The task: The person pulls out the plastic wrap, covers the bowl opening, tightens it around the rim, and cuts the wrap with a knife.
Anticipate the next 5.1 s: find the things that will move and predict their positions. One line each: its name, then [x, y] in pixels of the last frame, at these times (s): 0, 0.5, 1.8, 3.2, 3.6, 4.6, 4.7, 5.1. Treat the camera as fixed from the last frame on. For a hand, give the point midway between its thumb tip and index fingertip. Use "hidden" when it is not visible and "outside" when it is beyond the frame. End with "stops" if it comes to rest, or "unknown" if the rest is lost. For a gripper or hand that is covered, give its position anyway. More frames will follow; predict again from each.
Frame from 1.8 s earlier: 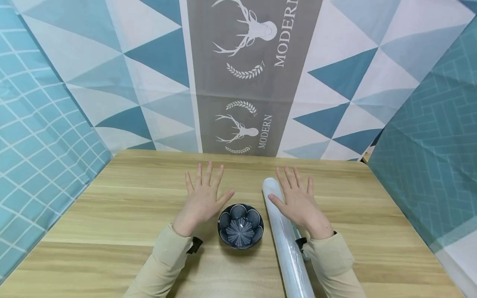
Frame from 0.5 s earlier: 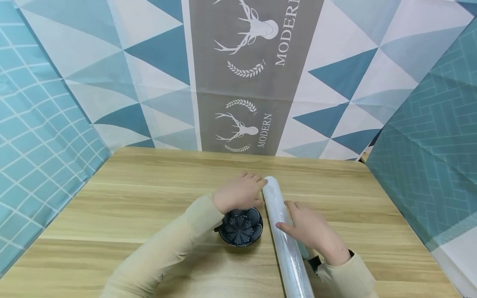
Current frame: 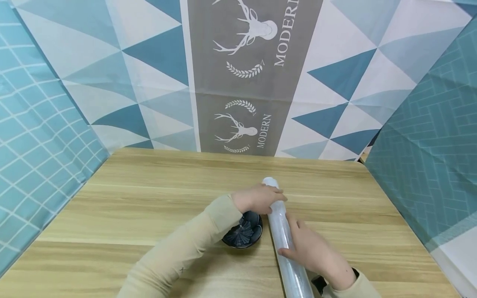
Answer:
roll of plastic wrap: [282, 235] [281, 234] [272, 223] [256, 202] [251, 198] [243, 195] stops
left hand: [275, 206] [271, 209] [259, 199] [237, 189] [227, 183] [220, 184] [219, 185] [216, 187]
right hand: [279, 234] [283, 245] [272, 235] [260, 212] [256, 206] [253, 200] [253, 199] [253, 196]

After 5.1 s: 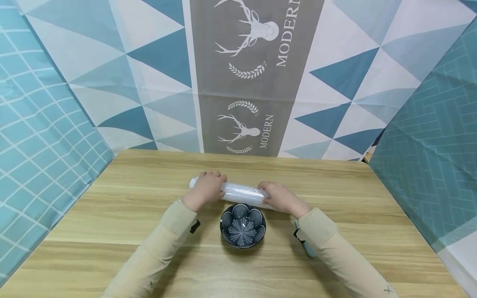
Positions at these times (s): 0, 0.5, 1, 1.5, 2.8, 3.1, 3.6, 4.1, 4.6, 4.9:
left hand: [219, 187] [219, 191] [216, 190] [211, 190] [207, 188] [206, 188] [205, 189] stops
right hand: [256, 196] [256, 196] [258, 194] [267, 192] [269, 191] [269, 192] [271, 192] [273, 191] [276, 191] [277, 190]

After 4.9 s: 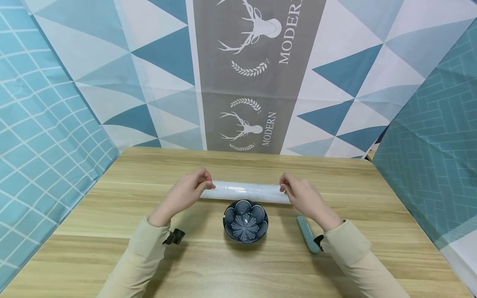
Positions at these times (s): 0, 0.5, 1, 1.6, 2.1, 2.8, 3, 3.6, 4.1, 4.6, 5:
left hand: [205, 184] [204, 184] [203, 186] [203, 187] [204, 190] [203, 212] [203, 223] [201, 254] [202, 267] [202, 271] [203, 273]
right hand: [279, 187] [281, 186] [283, 187] [288, 187] [292, 188] [296, 214] [296, 222] [294, 245] [292, 255] [292, 260] [289, 261]

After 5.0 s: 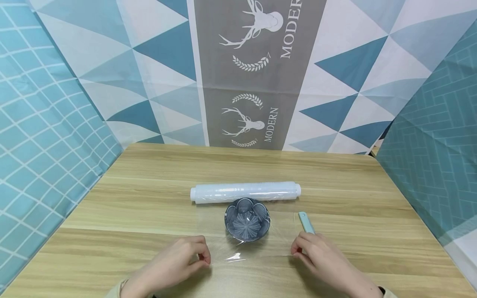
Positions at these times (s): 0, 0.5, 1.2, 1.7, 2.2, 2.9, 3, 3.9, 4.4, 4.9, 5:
left hand: [204, 267] [204, 266] [206, 254] [206, 244] [209, 233] [215, 220] [215, 219] [212, 217] [214, 224] [220, 226] [220, 225]
right hand: [289, 257] [287, 257] [285, 245] [283, 237] [280, 227] [270, 217] [269, 216] [271, 215] [270, 221] stops

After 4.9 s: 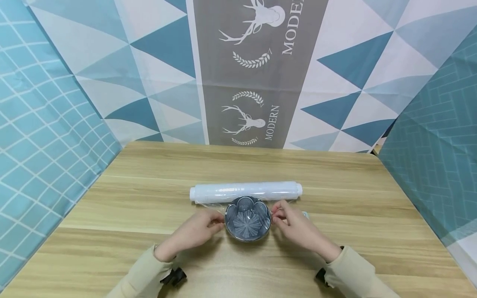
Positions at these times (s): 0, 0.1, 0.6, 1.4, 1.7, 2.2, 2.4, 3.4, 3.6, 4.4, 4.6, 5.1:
roll of plastic wrap: [246, 191] [246, 191] [246, 191] [246, 191] [245, 191] [245, 192] [245, 191] [251, 191] [253, 191] [258, 195] [261, 196] [266, 199]
dark blue flower-patterned bowl: [247, 219] [247, 219] [247, 219] [247, 219] [248, 219] [248, 219] [247, 219] [240, 218] [239, 217] [237, 215] [236, 214] [234, 211]
teal folding knife: [306, 214] [306, 214] [306, 214] [306, 214] [306, 214] [306, 214] [306, 214] [306, 214] [313, 244] [319, 257] [320, 262] [322, 271]
left hand: [220, 226] [220, 225] [217, 228] [217, 225] [227, 228] [233, 228] [231, 227] [223, 221] [222, 219] [220, 217] [218, 214] [216, 208]
right hand: [269, 218] [269, 218] [268, 225] [274, 202] [267, 189] [261, 187] [261, 189] [269, 197] [271, 199] [272, 204] [273, 206] [274, 210]

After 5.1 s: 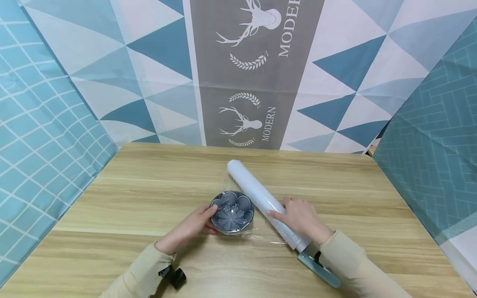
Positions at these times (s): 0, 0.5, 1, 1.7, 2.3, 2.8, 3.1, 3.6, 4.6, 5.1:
roll of plastic wrap: [263, 199] [265, 201] [265, 201] [266, 203] [268, 208] [269, 211] [270, 213] stops
left hand: [213, 210] [213, 210] [215, 214] [214, 213] [213, 208] [212, 205] [211, 204] [211, 203] [210, 199] [218, 194]
right hand: [271, 211] [271, 214] [270, 207] [268, 207] [269, 211] [266, 215] [266, 219] [266, 219] [279, 224] [294, 265]

